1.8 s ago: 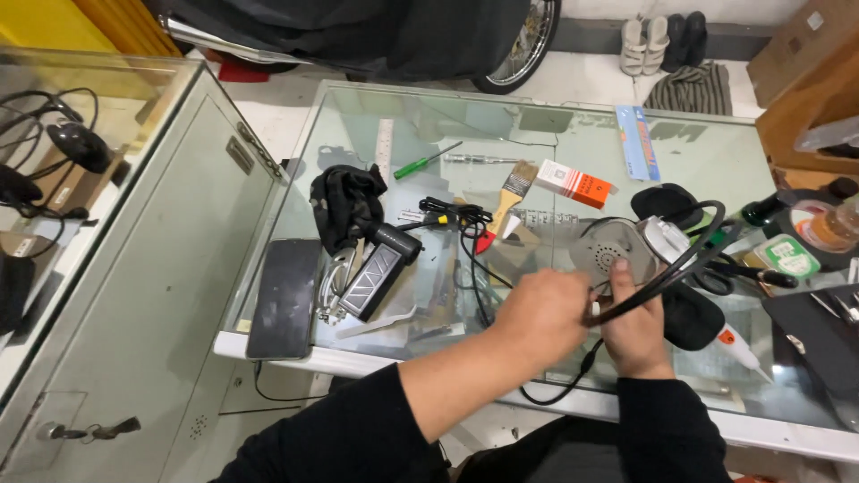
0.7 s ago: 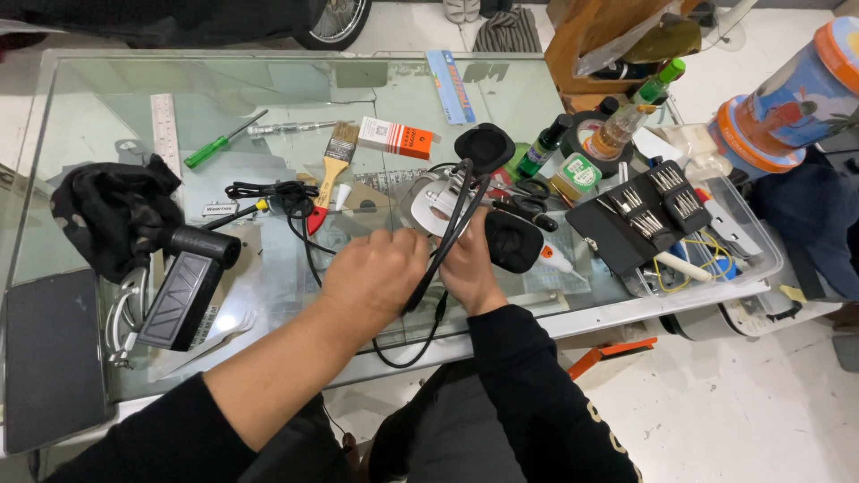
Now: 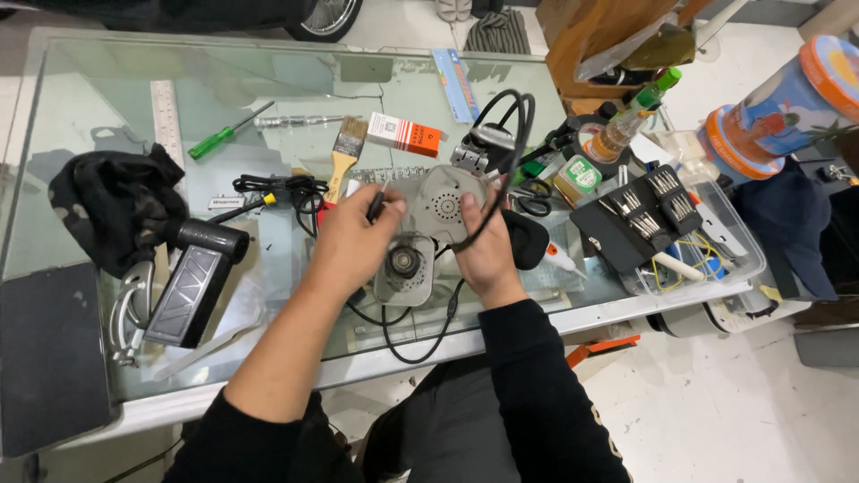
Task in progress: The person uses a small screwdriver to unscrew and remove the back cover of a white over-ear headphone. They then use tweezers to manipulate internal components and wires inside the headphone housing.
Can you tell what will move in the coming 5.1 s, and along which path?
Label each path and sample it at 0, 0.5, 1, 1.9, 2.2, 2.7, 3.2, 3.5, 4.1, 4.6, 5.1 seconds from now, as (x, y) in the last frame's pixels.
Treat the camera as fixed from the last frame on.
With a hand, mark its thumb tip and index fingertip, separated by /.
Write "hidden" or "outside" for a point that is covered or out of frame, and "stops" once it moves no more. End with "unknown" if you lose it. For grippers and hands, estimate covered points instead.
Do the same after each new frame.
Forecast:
white over-ear headphones with black headband: (447, 205) (444, 203) (441, 207) (455, 207) (460, 211) (465, 211) (460, 212) (461, 211) (461, 211) (458, 212) (455, 213)
small black precision screwdriver: (377, 204) (393, 218) (397, 219) (302, 241) (272, 248) (210, 159) (269, 201) (264, 196) (266, 205) (320, 186) (405, 203)
left hand: (397, 206)/(393, 210) (419, 214)/(415, 187) (412, 217)/(415, 186) (256, 253)/(264, 251) (250, 251)/(260, 246) (230, 181)/(230, 173) (246, 206)/(256, 208) (248, 209)/(259, 205) (249, 223)/(244, 216) (334, 207)/(323, 202) (425, 221)/(426, 211)
right hand: (471, 195)/(469, 168) (463, 191)/(458, 172) (461, 199)/(460, 178) (518, 186)/(466, 168) (531, 182)/(470, 161) (525, 176)/(463, 168) (521, 189)/(461, 173) (516, 190)/(464, 164) (515, 186)/(464, 165) (504, 186)/(466, 164) (500, 187)/(465, 166)

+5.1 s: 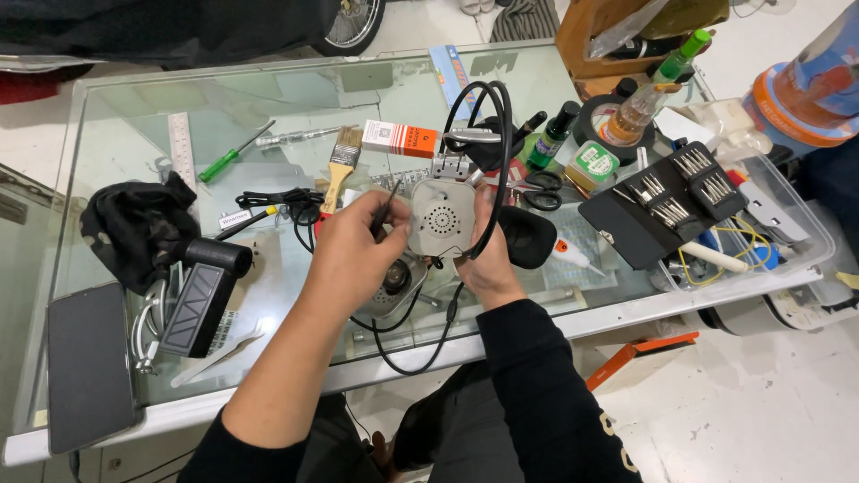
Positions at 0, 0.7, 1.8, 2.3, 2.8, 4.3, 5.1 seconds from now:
small black precision screwdriver: (383, 213) (398, 224) (368, 232) (385, 228) (388, 225) (382, 228) (390, 232)
left hand: (403, 231)/(405, 220) (408, 229)/(401, 223) (365, 238)/(363, 227) (382, 234)/(375, 229) (376, 228)/(373, 228) (376, 232)/(379, 226) (388, 222)/(364, 236)
right hand: (485, 189)/(450, 170) (486, 203)/(462, 189) (433, 212)/(461, 184) (435, 214)/(462, 185) (428, 214)/(457, 183) (432, 218)/(459, 181) (434, 220)/(451, 180)

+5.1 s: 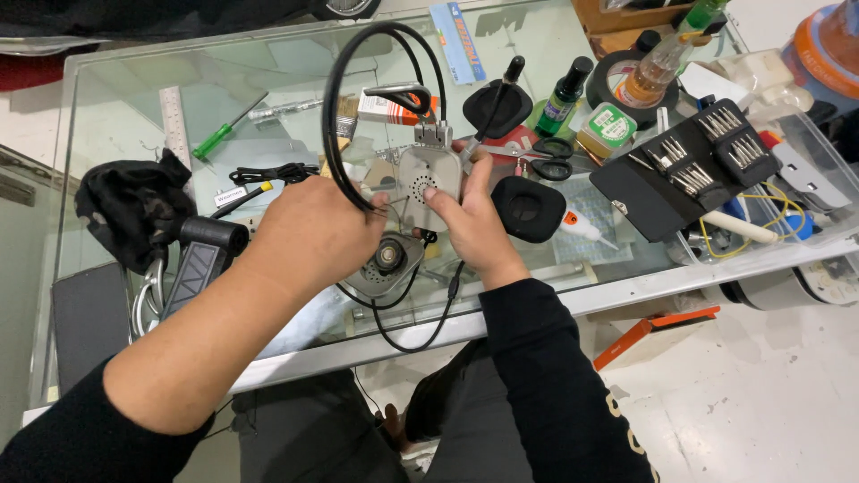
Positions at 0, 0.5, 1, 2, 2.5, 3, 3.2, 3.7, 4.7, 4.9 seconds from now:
white over-ear headphones with black headband: (425, 188) (427, 186) (434, 184) (436, 180) (449, 161) (443, 158) (441, 158) (441, 160) (451, 181) (459, 190)
small black precision screwdriver: (385, 204) (381, 206) (400, 197) (404, 194) (322, 162) (423, 208) (419, 202) (418, 206) (385, 211) (400, 216)
left hand: (382, 192)/(358, 209) (379, 206)/(363, 236) (366, 209)/(363, 206) (371, 206)/(367, 201) (331, 182)/(320, 188) (418, 204)/(419, 168) (407, 201)/(411, 162) (404, 200)/(412, 170) (405, 211)/(408, 215) (419, 211)/(432, 216)
right hand: (432, 190)/(451, 146) (434, 190)/(449, 147) (434, 194)/(452, 150) (435, 184)/(468, 137) (479, 158)/(477, 140) (452, 161)/(468, 155) (454, 163)/(468, 160) (448, 165)/(465, 161) (489, 178)/(475, 136) (497, 180)/(474, 127)

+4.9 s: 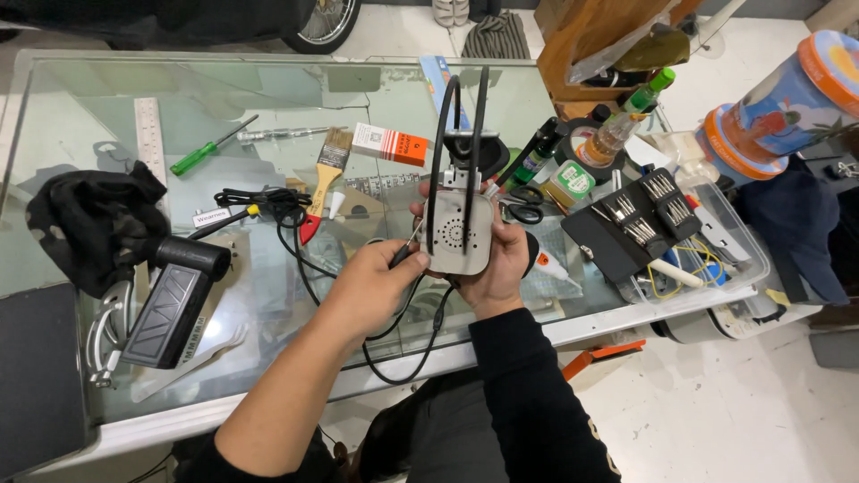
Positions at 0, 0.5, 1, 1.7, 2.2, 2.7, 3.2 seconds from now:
white over-ear headphones with black headband: (458, 232) (456, 232) (434, 224) (411, 212) (398, 210) (393, 205) (406, 204)
small black precision screwdriver: (401, 252) (405, 255) (386, 251) (359, 231) (360, 237) (354, 237) hidden
black ear cushion: (532, 250) (532, 250) (532, 250) (509, 236) (422, 215) (416, 222) (403, 214)
left hand: (422, 249)/(429, 254) (421, 256)/(428, 265) (413, 242)/(410, 253) (385, 231)/(378, 206) (384, 240)/(381, 207) (377, 239)/(379, 205) (368, 230)/(378, 207)
right hand: (492, 226)/(473, 177) (495, 225)/(471, 177) (472, 218)/(471, 174) (492, 269)/(507, 258) (432, 243)/(459, 202) (447, 214)/(437, 221) (418, 216)/(439, 223)

